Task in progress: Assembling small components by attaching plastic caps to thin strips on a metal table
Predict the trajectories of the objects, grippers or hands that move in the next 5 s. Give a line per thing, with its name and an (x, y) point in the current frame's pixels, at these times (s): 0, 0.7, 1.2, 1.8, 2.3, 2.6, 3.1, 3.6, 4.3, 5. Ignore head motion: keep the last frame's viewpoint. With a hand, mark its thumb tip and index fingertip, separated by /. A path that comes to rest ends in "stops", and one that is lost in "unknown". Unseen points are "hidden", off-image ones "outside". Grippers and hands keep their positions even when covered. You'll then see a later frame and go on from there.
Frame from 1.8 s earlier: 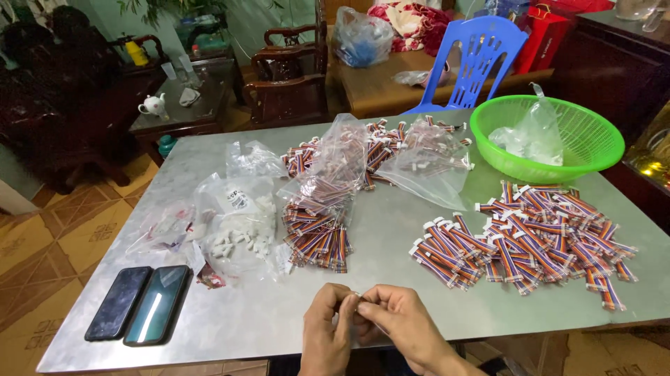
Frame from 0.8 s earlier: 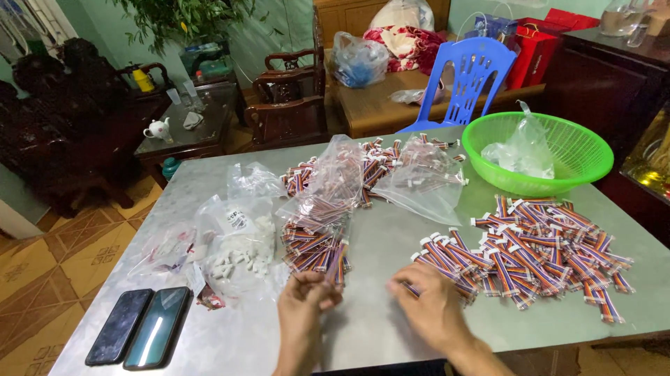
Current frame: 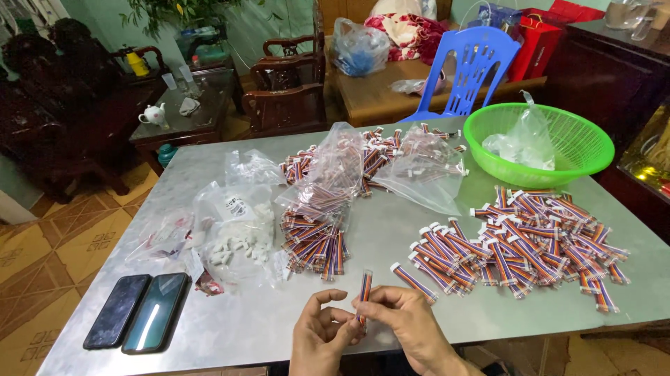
striped ribbon wire strip: (363, 301) (360, 326) (371, 341) (369, 304) (366, 297) (363, 299) (358, 304) (359, 307) (362, 313) (361, 317)
small white plastic cap: hidden hidden hidden hidden hidden (344, 299) (350, 297) (352, 300) (354, 310) (353, 312)
left hand: (360, 319)/(345, 296) (356, 314)/(352, 304) (362, 312)/(356, 320) (298, 280)/(283, 274) (310, 292)/(311, 290) (341, 299)/(342, 296) (346, 296)/(353, 289) (349, 298)/(356, 295) (351, 316)/(357, 300) (349, 314)/(357, 305)
right hand: (355, 305)/(361, 314) (350, 315)/(366, 331) (357, 325)/(371, 338) (364, 303)/(364, 310) (366, 298)/(371, 309) (365, 303)/(366, 312) (365, 307)/(364, 315) (365, 306)/(365, 317) (364, 314)/(371, 327) (363, 317)/(364, 327)

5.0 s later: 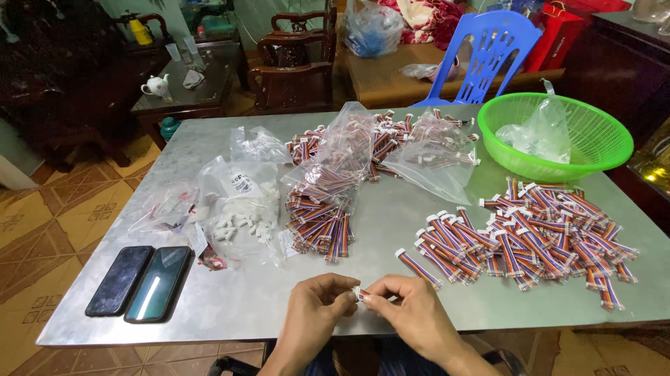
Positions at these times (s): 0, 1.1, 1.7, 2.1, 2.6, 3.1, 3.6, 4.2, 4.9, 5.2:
striped ribbon wire strip: (365, 298) (362, 293) (362, 294) (358, 300) (370, 287) (435, 256) (433, 272) stops
striped ribbon wire strip: hidden hidden hidden hidden hidden (334, 245) (369, 265) (376, 292) (380, 321) (358, 289)
small white plastic cap: (357, 292) (357, 289) (358, 288) (355, 297) (392, 271) (422, 251) (414, 255) stops
left hand: (352, 294)/(360, 286) (354, 290)/(359, 286) (356, 287)/(358, 302) (351, 290)/(350, 305) (366, 278)/(360, 288) (324, 258)/(331, 255) (367, 284)/(356, 263) (371, 315)/(361, 273) (372, 293)/(365, 297) (356, 281)/(349, 294)
right hand: (366, 298)/(367, 308) (363, 292)/(365, 299) (362, 297)/(368, 309) (357, 294)/(360, 306) (366, 292)/(368, 297) (425, 260)/(435, 260) (362, 284)/(358, 283) (366, 282)/(379, 295) (360, 305)/(379, 314) (358, 293)/(360, 300)

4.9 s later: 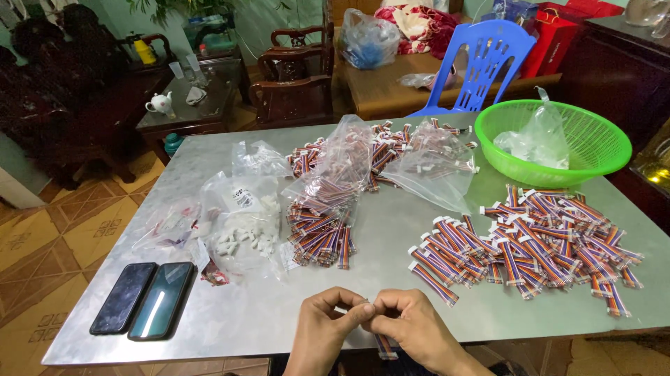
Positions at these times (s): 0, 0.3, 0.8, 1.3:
striped ribbon wire strip: (381, 336) (359, 304) (364, 295) (362, 293)
left hand: (373, 307)/(365, 311) (356, 295)/(349, 308) (228, 195)/(178, 173) (236, 197)/(215, 210)
right hand: (361, 320)/(380, 329) (358, 307)/(360, 314) (365, 299)/(368, 306) (365, 297)/(370, 306)

